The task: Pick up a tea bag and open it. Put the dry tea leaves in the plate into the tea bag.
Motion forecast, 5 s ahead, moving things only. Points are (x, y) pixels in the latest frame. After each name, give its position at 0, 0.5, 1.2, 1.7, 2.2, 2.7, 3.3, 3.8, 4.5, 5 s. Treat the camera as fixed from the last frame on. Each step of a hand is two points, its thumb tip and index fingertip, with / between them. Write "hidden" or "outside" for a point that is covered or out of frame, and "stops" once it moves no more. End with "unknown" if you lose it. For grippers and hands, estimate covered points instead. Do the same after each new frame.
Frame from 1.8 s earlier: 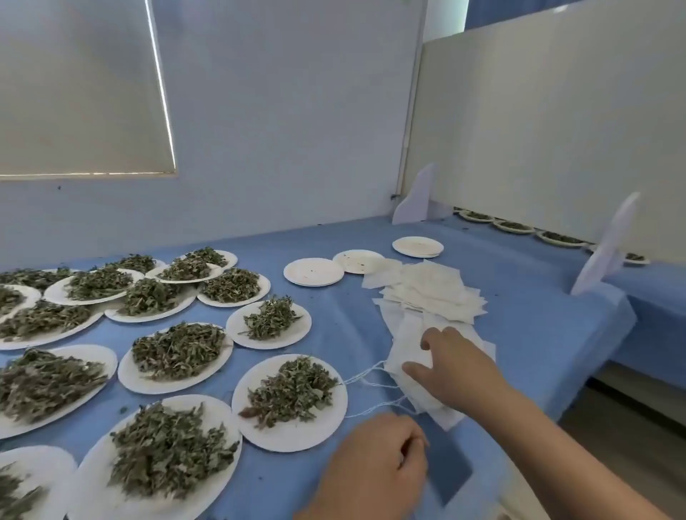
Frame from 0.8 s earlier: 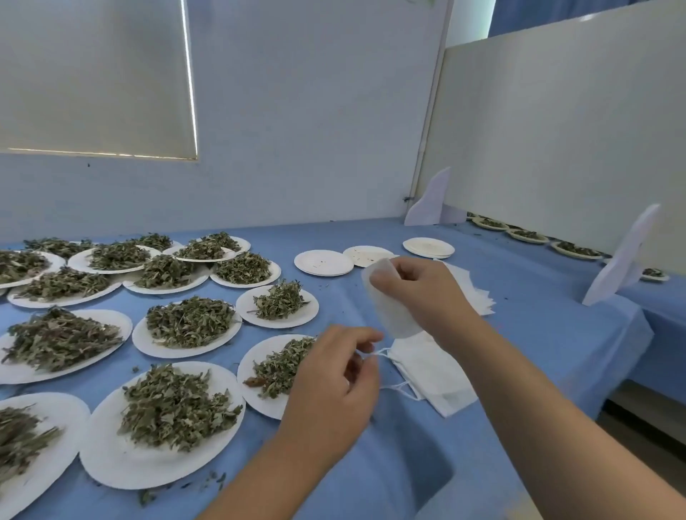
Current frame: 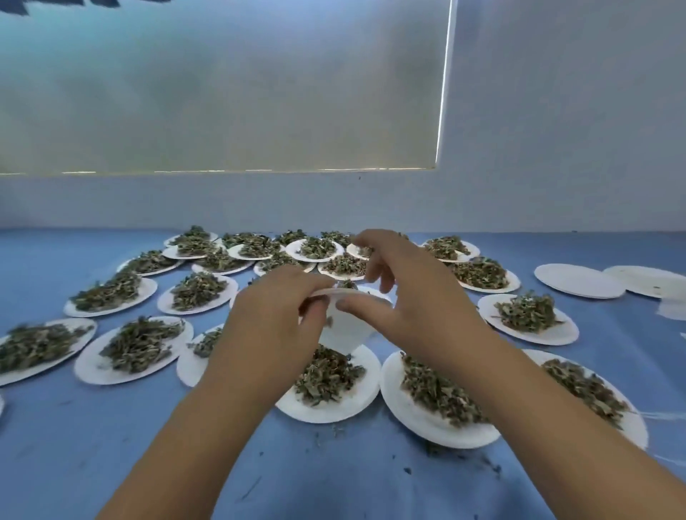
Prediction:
white drawstring tea bag: (345, 319) (286, 299) (341, 273) (407, 277) (424, 306) (436, 327) (449, 332) (436, 335) (416, 337) (414, 337)
white paper plate: (445, 400) (445, 400) (443, 391) (446, 439) stops
dry tea leaves: (442, 390) (442, 390) (446, 380) (448, 421) (452, 423) (452, 423) (452, 423) (452, 423) (452, 423) (443, 428)
left hand: (316, 296)/(337, 285) (252, 249)/(243, 280) (300, 233)/(299, 261) (370, 236)/(364, 260) (403, 271)/(400, 282) (432, 323)/(428, 337) (435, 331)/(430, 341) (414, 326)/(430, 323) (396, 317)/(411, 321) (392, 315)/(407, 322)
right hand: (335, 297)/(347, 239) (365, 438)/(360, 430) (469, 486)/(465, 468) (474, 509)/(485, 510) (447, 308)/(442, 294) (436, 319)/(440, 318) (448, 329)/(444, 311) (440, 335)/(449, 315) (388, 402)/(397, 381) (399, 398)/(395, 392)

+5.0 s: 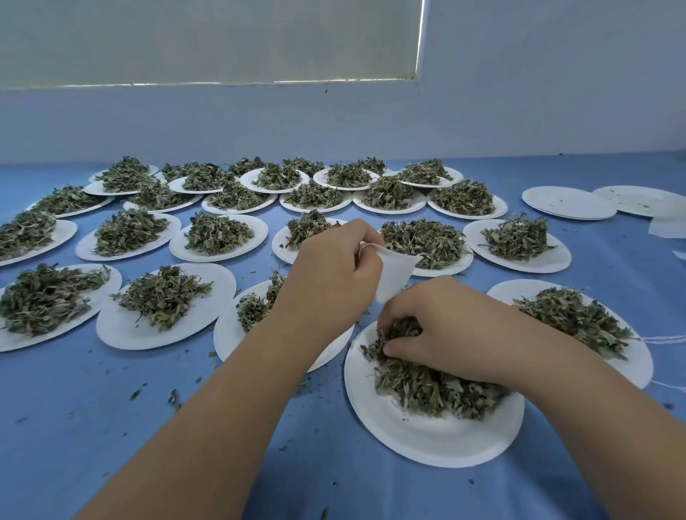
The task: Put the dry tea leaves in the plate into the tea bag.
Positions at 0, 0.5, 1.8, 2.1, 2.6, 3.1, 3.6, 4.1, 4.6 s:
white drawstring tea bag: (392, 270) (400, 274) (414, 281) (416, 280) (416, 279) (415, 274) (416, 280) (425, 272) (425, 269)
dry tea leaves: (429, 377) (431, 302) (428, 289) (424, 285) (423, 286) (441, 379) stops
left hand: (365, 245)/(383, 252) (379, 253)/(392, 255) (406, 267)/(429, 278) (398, 259)/(415, 279) (402, 260)/(417, 276) (392, 254)/(399, 276) (402, 262)/(420, 280) (402, 255)/(429, 259) (401, 249)/(428, 253)
right hand: (375, 344)/(369, 337) (407, 302)/(407, 300) (419, 283)/(409, 281) (419, 258)/(433, 255) (420, 293)/(424, 279) (422, 279)/(444, 262) (423, 284)/(424, 284) (391, 306)/(410, 309) (395, 302)/(394, 294)

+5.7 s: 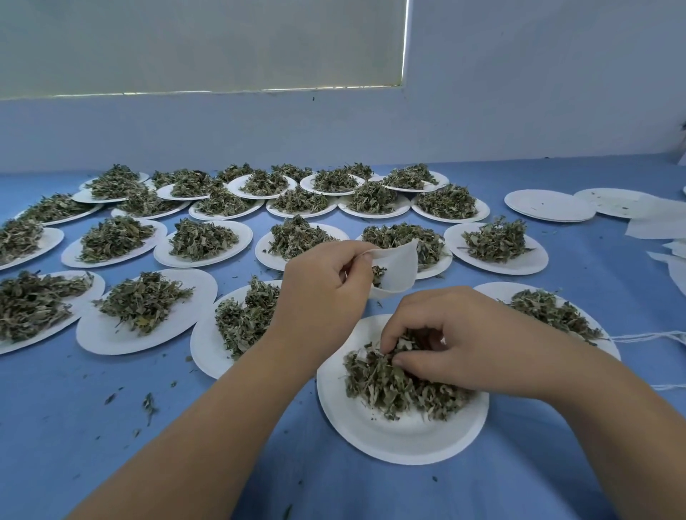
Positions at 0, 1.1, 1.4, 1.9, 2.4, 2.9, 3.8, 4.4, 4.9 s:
white drawstring tea bag: (392, 268) (401, 282) (401, 284) (402, 286) (397, 273) (400, 280) (408, 284) (409, 288) (421, 293)
dry tea leaves: (403, 375) (415, 297) (414, 296) (420, 300) (406, 279) (413, 282) (408, 380) stops
left hand: (362, 251)/(382, 248) (387, 265)/(407, 261) (389, 266)/(411, 273) (390, 271)/(419, 276) (371, 252)/(392, 252) (380, 262)/(403, 259) (391, 263)/(417, 261) (393, 262)/(421, 265) (402, 267)/(431, 268)
right hand: (390, 362)/(376, 356) (408, 298)/(409, 269) (396, 302)/(404, 287) (400, 293)/(397, 295) (379, 333)/(413, 258) (403, 285)/(418, 262) (444, 268)/(413, 256) (420, 272)/(414, 244) (399, 279)/(407, 241)

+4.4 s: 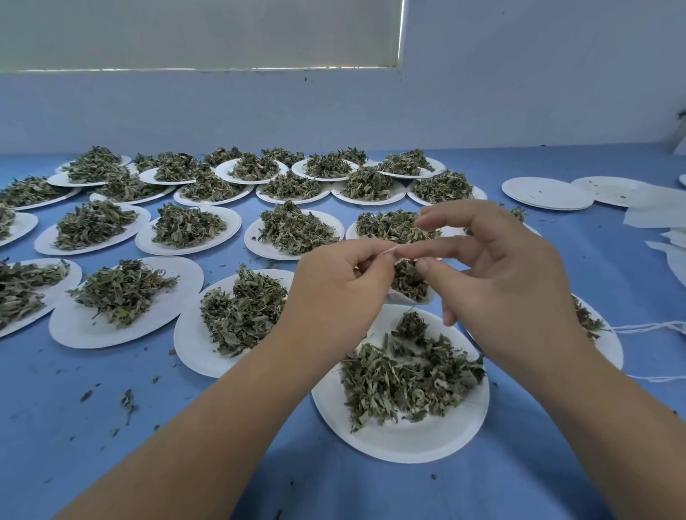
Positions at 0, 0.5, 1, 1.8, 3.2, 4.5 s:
white drawstring tea bag: (407, 277) (420, 282) (393, 263) (395, 267) (381, 246) (406, 271)
dry tea leaves: (409, 373) (409, 373) (409, 373) (409, 373) (395, 365) (416, 277)
left hand: (390, 249)/(420, 252) (400, 255)/(431, 256) (379, 237)/(406, 236) (378, 239)/(404, 240) (354, 219)/(382, 219) (390, 249)/(413, 248)
right hand: (419, 260)/(415, 229) (397, 268)/(405, 227) (388, 286)/(379, 291) (394, 277)/(400, 294) (355, 371)/(352, 355) (388, 297)/(403, 253)

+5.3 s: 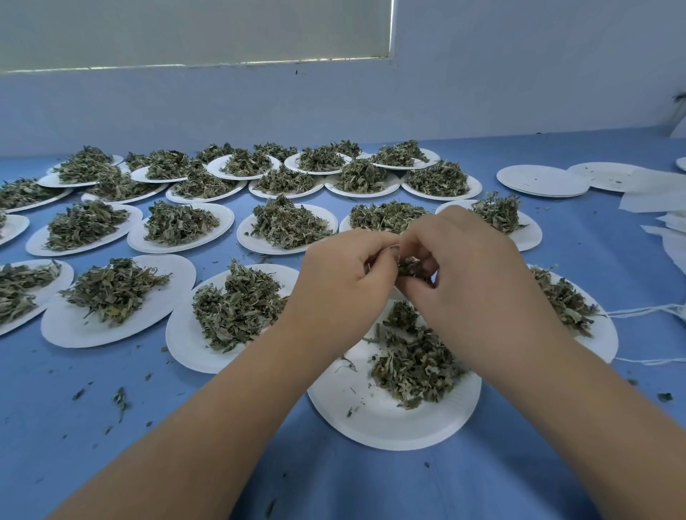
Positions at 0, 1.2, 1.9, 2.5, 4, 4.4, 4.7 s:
white drawstring tea bag: (403, 270) (386, 256) (412, 265) (398, 263) (373, 247) (384, 260) (388, 265)
dry tea leaves: (412, 269) (419, 357) (419, 357) (419, 357) (407, 273) (403, 253) (403, 253)
left hand: (385, 248)/(416, 262) (371, 227)/(393, 228) (395, 246)/(420, 242) (372, 234)/(404, 233) (354, 220)/(378, 219) (365, 226)/(389, 223) (374, 233)/(403, 228)
right hand: (395, 279)/(398, 261) (400, 259)/(406, 239) (387, 261)/(412, 246) (402, 235)/(436, 248) (394, 282)/(385, 271) (393, 252)/(387, 238) (386, 249)/(388, 241)

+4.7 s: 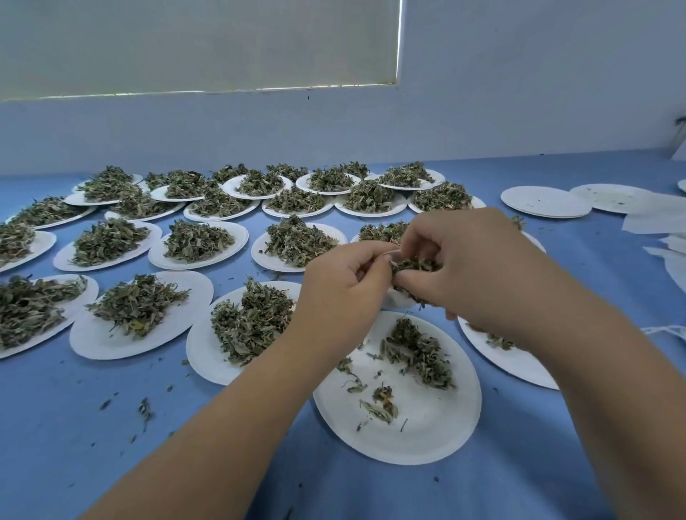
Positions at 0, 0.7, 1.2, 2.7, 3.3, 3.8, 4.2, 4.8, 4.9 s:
white drawstring tea bag: (398, 285) (403, 286) (398, 281) (413, 276) (408, 279) (383, 267) (383, 267) (388, 260) (391, 260)
dry tea leaves: (412, 274) (417, 273) (403, 277) (419, 354) (419, 354) (419, 354) (419, 356) (412, 353) (412, 353)
left hand: (384, 256)/(412, 251) (390, 257)/(419, 257) (382, 256)/(413, 252) (389, 251)/(420, 250) (396, 255)/(423, 259) (360, 232)/(384, 235) (357, 230)/(381, 237) (358, 230)/(377, 227) (361, 232)/(380, 228)
right hand: (396, 271)/(398, 263) (400, 270)/(394, 276) (402, 270)/(387, 276) (404, 254)/(414, 264) (391, 278)/(392, 255) (431, 375)/(395, 307) (426, 394)/(371, 338) (407, 375)/(384, 359) (406, 372)/(384, 360)

